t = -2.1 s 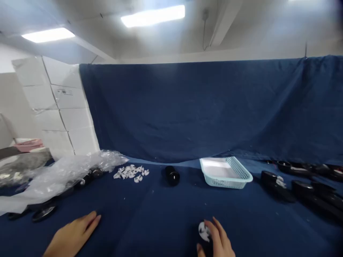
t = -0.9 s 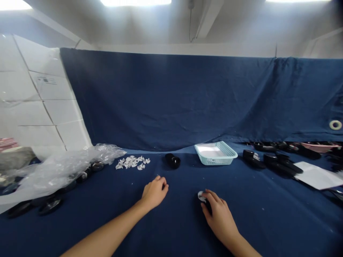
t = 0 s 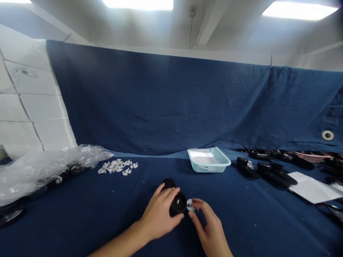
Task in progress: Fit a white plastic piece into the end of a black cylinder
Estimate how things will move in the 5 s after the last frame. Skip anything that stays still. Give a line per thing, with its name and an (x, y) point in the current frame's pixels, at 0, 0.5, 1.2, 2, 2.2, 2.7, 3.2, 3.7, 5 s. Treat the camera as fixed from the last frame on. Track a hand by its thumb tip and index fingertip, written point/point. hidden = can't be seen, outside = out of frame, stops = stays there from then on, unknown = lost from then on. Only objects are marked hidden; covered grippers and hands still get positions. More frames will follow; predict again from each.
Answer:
black cylindrical housing: (175, 198) (176, 208) (175, 203) (176, 201) (176, 202) (176, 202) (176, 203) (176, 204) (176, 210)
round white plastic piece: (191, 205) (190, 203) (188, 202) (189, 207) (189, 207) (189, 209) (187, 211) (188, 208) (189, 204)
left hand: (181, 214)/(182, 190) (182, 224)/(182, 194) (182, 231)/(187, 203) (180, 227)/(189, 209) (180, 227)/(189, 208) (179, 229)/(189, 209) (179, 227)/(187, 207) (180, 230)/(187, 211) (180, 231)/(183, 203)
right hand: (195, 214)/(192, 208) (192, 210)/(195, 197) (189, 211)/(188, 199) (189, 215)/(189, 201) (190, 214)/(190, 200) (190, 217)/(191, 201) (188, 218)/(189, 201) (189, 215)/(190, 202) (192, 215)/(193, 208)

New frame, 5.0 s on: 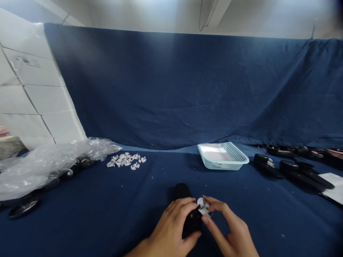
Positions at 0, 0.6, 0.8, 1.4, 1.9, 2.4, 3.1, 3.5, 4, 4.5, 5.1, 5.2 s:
black cylindrical housing: (189, 211) (189, 211) (188, 211) (189, 213) (190, 212) (191, 210) (198, 214) (195, 210) (195, 210) (196, 213) (195, 217) (195, 217)
round white plastic piece: (204, 206) (204, 206) (204, 206) (203, 206) (203, 207) (215, 199) (213, 198) (218, 199) (221, 196) (222, 198) (205, 201) (203, 201)
left hand: (194, 233)/(197, 205) (193, 234)/(197, 205) (193, 234)/(197, 205) (204, 246)/(195, 198) (196, 238)/(197, 198) (196, 237)/(196, 195) (198, 228)/(200, 203) (195, 224)/(195, 201) (195, 223)/(194, 198) (198, 231)/(197, 203) stops
right hand: (208, 219)/(209, 211) (208, 218)/(211, 211) (209, 218)/(211, 211) (206, 218)/(208, 211) (204, 218)/(206, 204) (218, 195)/(213, 196) (216, 195)/(213, 196) (219, 192)/(213, 193) (224, 189)/(214, 192) (226, 192)/(216, 190) (207, 205)/(205, 193) (206, 205)/(205, 193)

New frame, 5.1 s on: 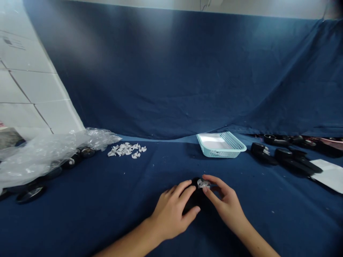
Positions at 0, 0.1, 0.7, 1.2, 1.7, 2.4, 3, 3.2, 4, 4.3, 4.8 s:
right hand: (205, 187)/(204, 177) (205, 188)/(204, 178) (209, 189)/(207, 182) (209, 185)/(203, 181) (208, 184)/(203, 184) (207, 179)/(206, 183) (208, 183)/(205, 184) (208, 183)/(204, 183) (206, 182)/(205, 186) (205, 182)/(204, 186) (206, 183)/(204, 182)

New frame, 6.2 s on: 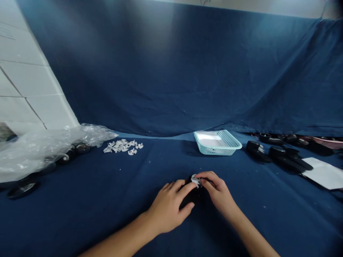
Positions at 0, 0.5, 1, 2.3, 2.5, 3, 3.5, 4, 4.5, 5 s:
right hand: (201, 179)/(195, 178) (200, 180)/(195, 180) (202, 179)/(196, 180) (201, 183)/(200, 178) (202, 180)/(202, 175) (203, 176)/(198, 175) (204, 177)/(201, 182) (199, 186)/(195, 184) (211, 176)/(202, 180) (209, 176)/(202, 185)

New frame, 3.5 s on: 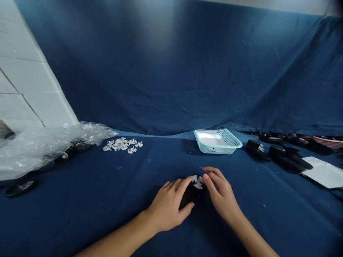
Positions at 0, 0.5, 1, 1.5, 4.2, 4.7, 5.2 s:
right hand: (205, 176)/(201, 181) (200, 184)/(195, 182) (211, 174)/(203, 179) (210, 175)/(203, 184) unknown

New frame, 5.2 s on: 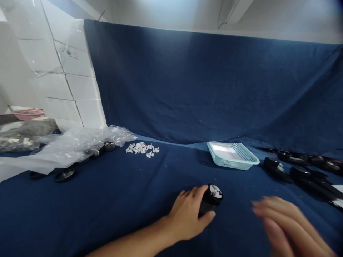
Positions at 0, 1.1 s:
black cylindrical housing: (209, 203) (210, 218)
round white plastic piece: (216, 191) (207, 193)
left hand: (212, 217)/(210, 189) (209, 206)/(204, 182)

